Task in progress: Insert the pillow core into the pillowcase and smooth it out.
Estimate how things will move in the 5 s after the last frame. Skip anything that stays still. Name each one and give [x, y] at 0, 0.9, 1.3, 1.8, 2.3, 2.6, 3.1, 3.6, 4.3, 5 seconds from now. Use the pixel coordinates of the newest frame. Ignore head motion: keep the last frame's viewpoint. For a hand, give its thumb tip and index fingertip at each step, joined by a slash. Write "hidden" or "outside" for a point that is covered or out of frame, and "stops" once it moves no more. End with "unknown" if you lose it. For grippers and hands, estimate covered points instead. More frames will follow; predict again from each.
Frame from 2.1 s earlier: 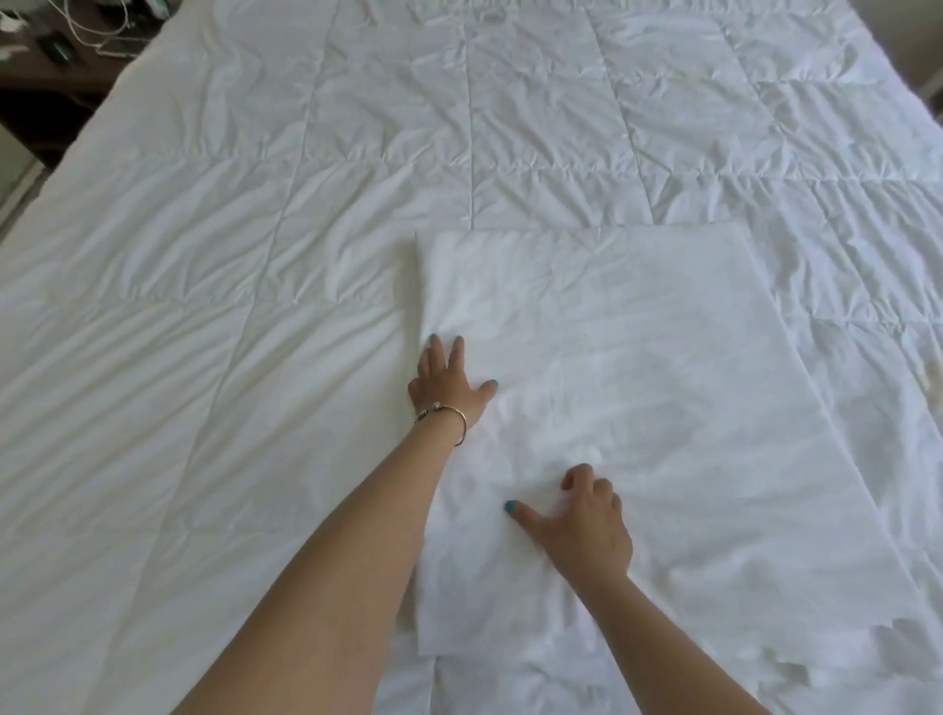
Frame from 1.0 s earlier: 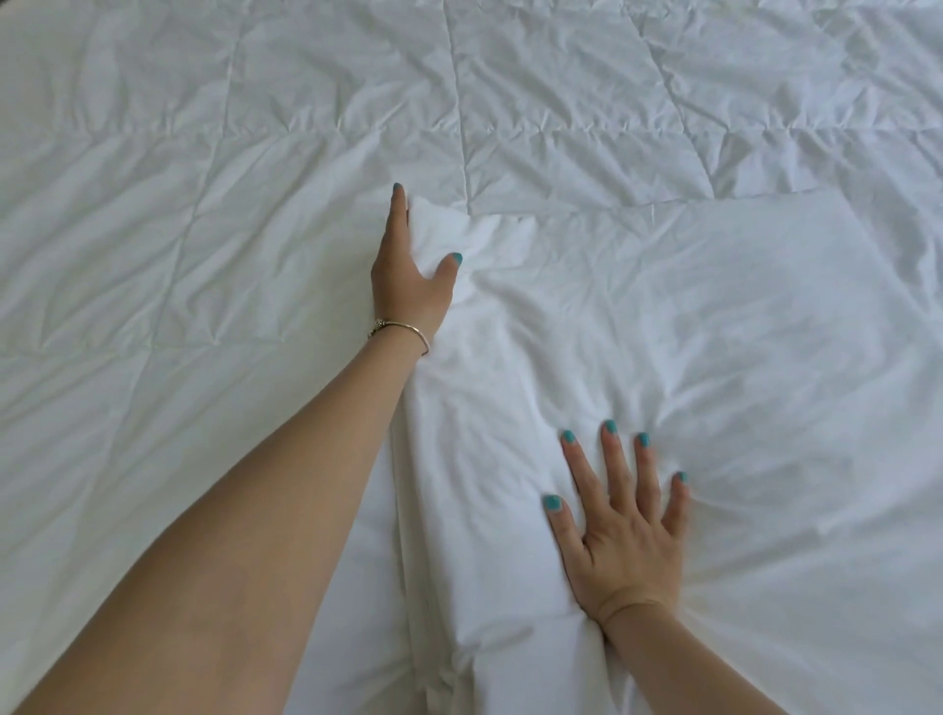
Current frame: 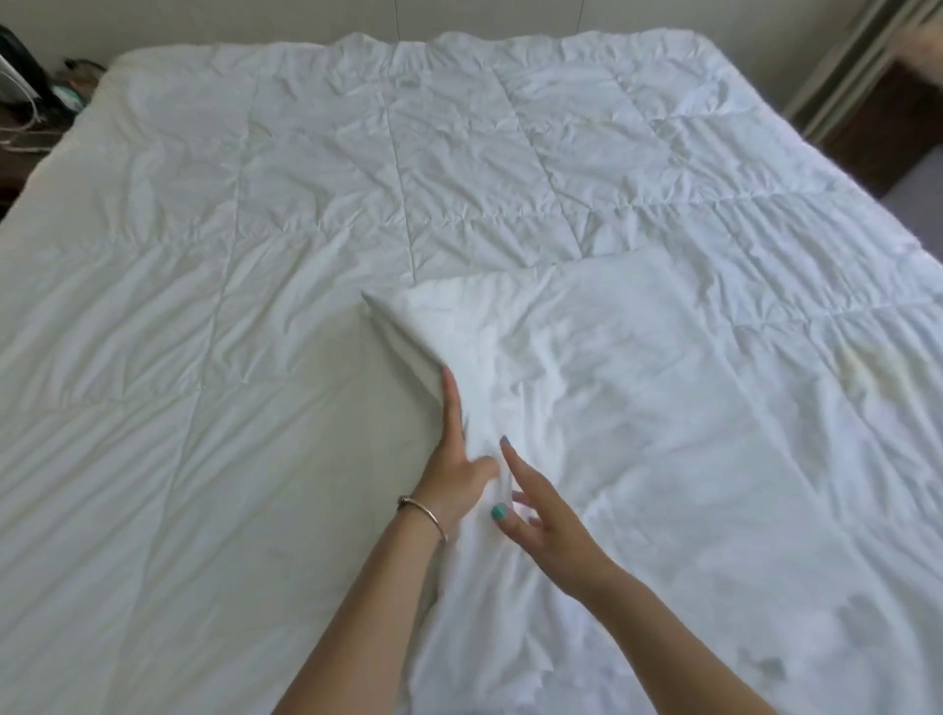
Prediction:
white cloth duvet cover: [619, 486] [790, 415] [675, 420] [675, 420] [675, 420] [647, 395] [704, 417] [741, 503] [810, 522] [678, 365]
left hand: [485, 464]/[452, 369] outside [902, 495]/[871, 446] [673, 683]/[638, 591] outside/[634, 695] [619, 677]/[624, 615] outside/[743, 705] outside unknown
right hand: [487, 505]/[500, 439] outside outside/[940, 455] [826, 645]/[769, 582] outside/[755, 654] [774, 657]/[745, 629] outside outside outside unknown

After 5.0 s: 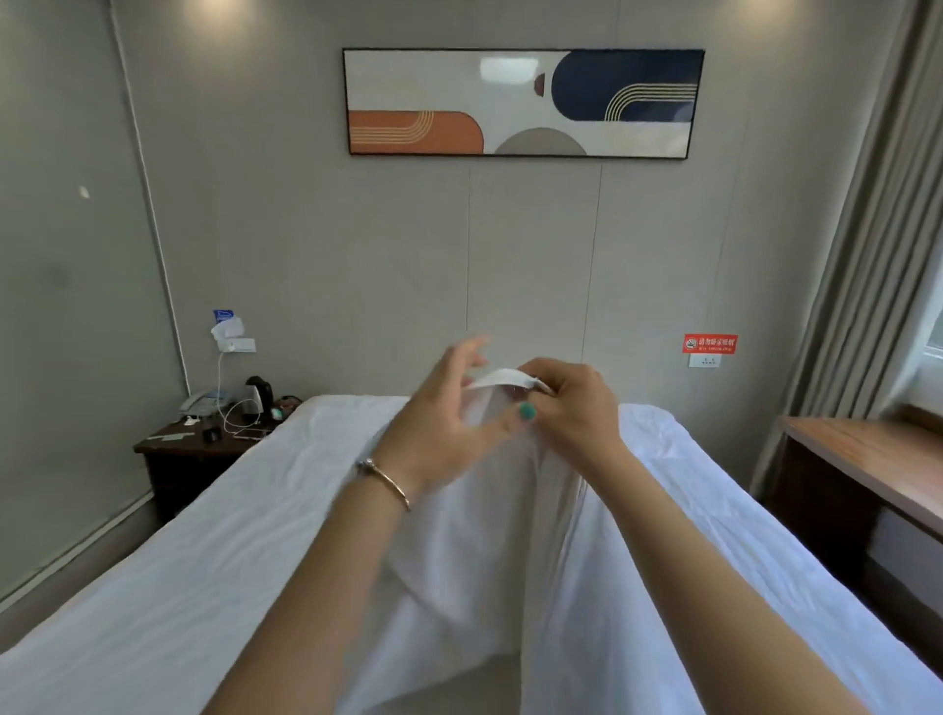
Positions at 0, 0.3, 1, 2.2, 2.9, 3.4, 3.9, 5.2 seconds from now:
white cloth duvet cover: [508, 568] [498, 594] [512, 551] [529, 674] [626, 683] [599, 692] [610, 697] [641, 680]
left hand: [530, 412]/[503, 354] [500, 438]/[500, 457] [390, 336]/[382, 366] [465, 408]/[439, 436] [676, 546]/[667, 494] [625, 442]/[600, 475] [655, 437]/[624, 465] [675, 521]/[674, 458]
right hand: [517, 387]/[507, 391] [507, 454]/[505, 456] [619, 449]/[633, 437] [576, 623]/[562, 626] [639, 518]/[640, 525] outside [613, 704]/outside [667, 499]/[666, 497]

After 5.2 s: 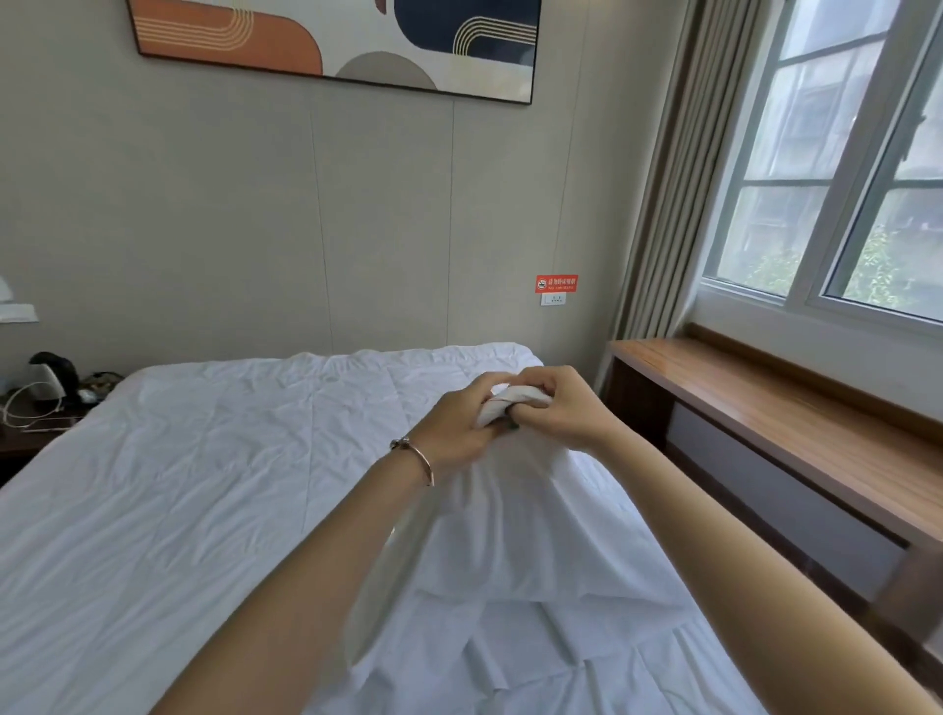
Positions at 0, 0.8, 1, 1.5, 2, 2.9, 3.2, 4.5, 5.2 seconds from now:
white cloth duvet cover: [508, 568] [418, 468] [383, 549] [388, 578] [363, 560] [358, 648] [352, 685] outside [297, 562]
left hand: [520, 426]/[519, 374] [275, 281]/[265, 259] [322, 421]/[316, 396] [411, 431]/[396, 430] [250, 447]/[213, 444] [333, 508]/[325, 534] [236, 594]/[199, 604] [307, 591]/[323, 592] [91, 343]/[70, 394]
right hand: [512, 409]/[512, 407] [444, 300]/[448, 329] [464, 448]/[488, 430] [410, 508]/[415, 477] [415, 342]/[432, 338] [373, 579]/[384, 552] [394, 553]/[420, 555] [358, 665]/[368, 639] [371, 291]/[375, 276]

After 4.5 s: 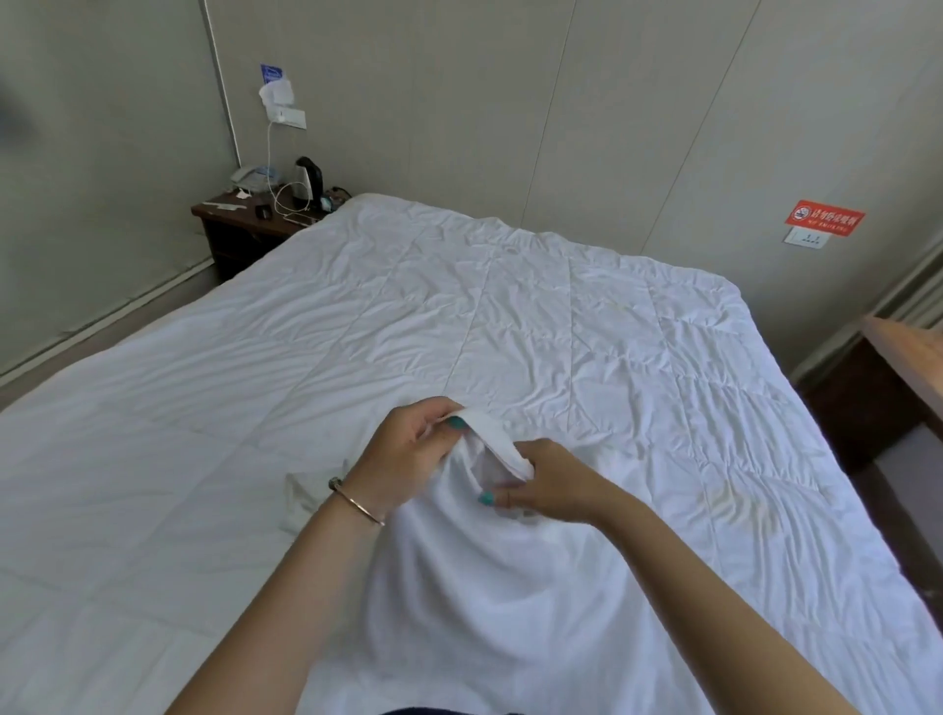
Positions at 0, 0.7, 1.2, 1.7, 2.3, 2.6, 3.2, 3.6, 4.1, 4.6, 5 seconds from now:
white cloth duvet cover: [479, 575] [464, 392] [480, 450] [510, 516] [495, 434] [505, 459] [491, 544] [469, 555] [466, 547] [506, 575] [583, 633]
left hand: [464, 419]/[476, 426] [357, 88]/[330, 141] [425, 288]/[377, 290] [590, 347]/[581, 334] [533, 180]/[491, 129] [543, 302]/[514, 259] [551, 488]/[529, 496] outside outside outside outside/[922, 702]
right hand: [481, 501]/[495, 485] [648, 112]/[661, 91] [608, 284]/[641, 301] [585, 405]/[600, 392] [690, 208]/[711, 211] [665, 272]/[692, 280] [700, 543]/[690, 547] outside outside outside outside

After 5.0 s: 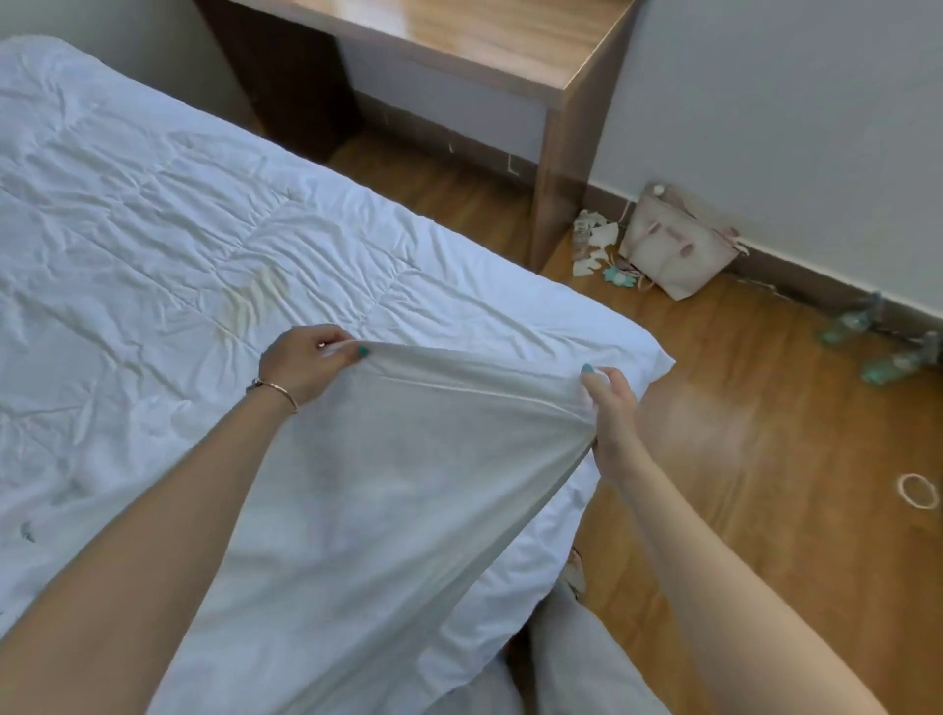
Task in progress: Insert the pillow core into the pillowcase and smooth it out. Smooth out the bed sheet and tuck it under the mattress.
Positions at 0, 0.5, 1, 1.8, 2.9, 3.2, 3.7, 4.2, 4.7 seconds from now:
white cloth duvet cover: [280, 545] [485, 417] [478, 422] [466, 402] [447, 382] [412, 441] [412, 441] [412, 441] [419, 473]
left hand: [373, 346]/[362, 355] [550, 266]/[538, 271] [531, 282]/[518, 275] [508, 232]/[494, 237] [546, 279]/[540, 266] [524, 304]/[507, 275] [471, 471]/[462, 442] [361, 598]/[326, 530] outside/[15, 524]
right hand: [579, 373]/[578, 375] [667, 345]/[678, 349] [670, 364]/[680, 371] [694, 361]/[688, 373] [645, 305]/[644, 296] [574, 345]/[585, 318] [507, 423]/[506, 391] [366, 540]/[390, 441] [331, 448]/[268, 400]

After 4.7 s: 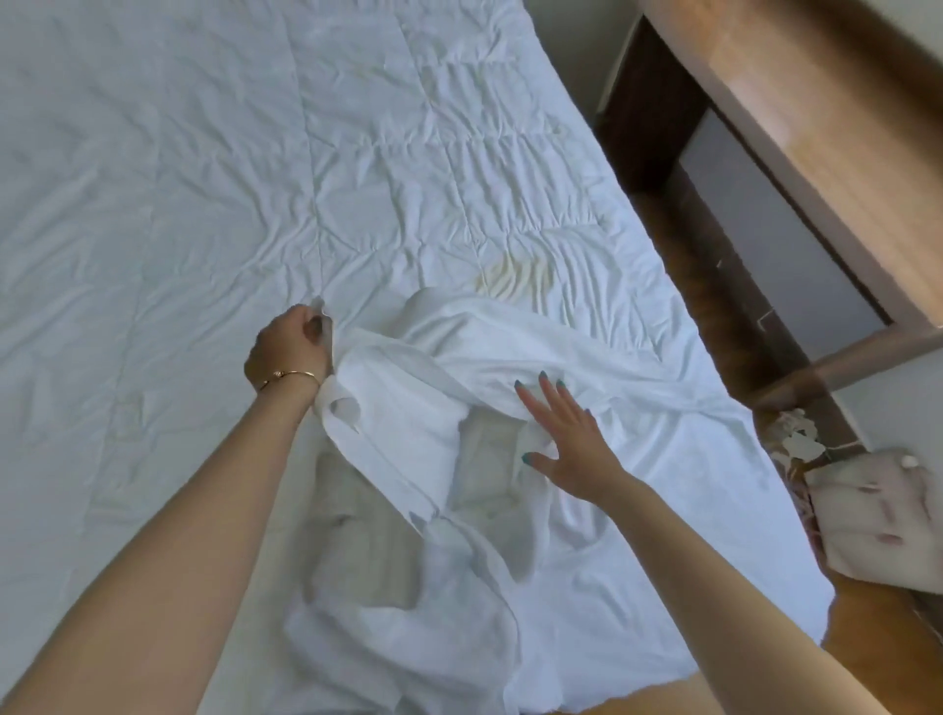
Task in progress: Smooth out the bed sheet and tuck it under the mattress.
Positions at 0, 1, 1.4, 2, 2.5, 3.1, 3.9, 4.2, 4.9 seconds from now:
white cloth duvet cover: [516, 509] [446, 460] [403, 393] [422, 426] [401, 408] [391, 352] [380, 323] [400, 357] [408, 385]
left hand: [306, 326]/[312, 325] [190, 369]/[204, 361] [131, 238]/[106, 217] [372, 431]/[357, 422] [371, 338]/[334, 299] [492, 321]/[429, 235] [347, 154]/[320, 110] [370, 330]/[387, 269] [321, 313]/[325, 267]
right hand: [521, 455]/[518, 385] [378, 310]/[369, 312] [401, 216]/[376, 168] [390, 405]/[371, 370] [335, 215]/[318, 196] [448, 178]/[468, 120] [372, 192]/[374, 116] [487, 347]/[507, 312] [420, 310]/[435, 264]

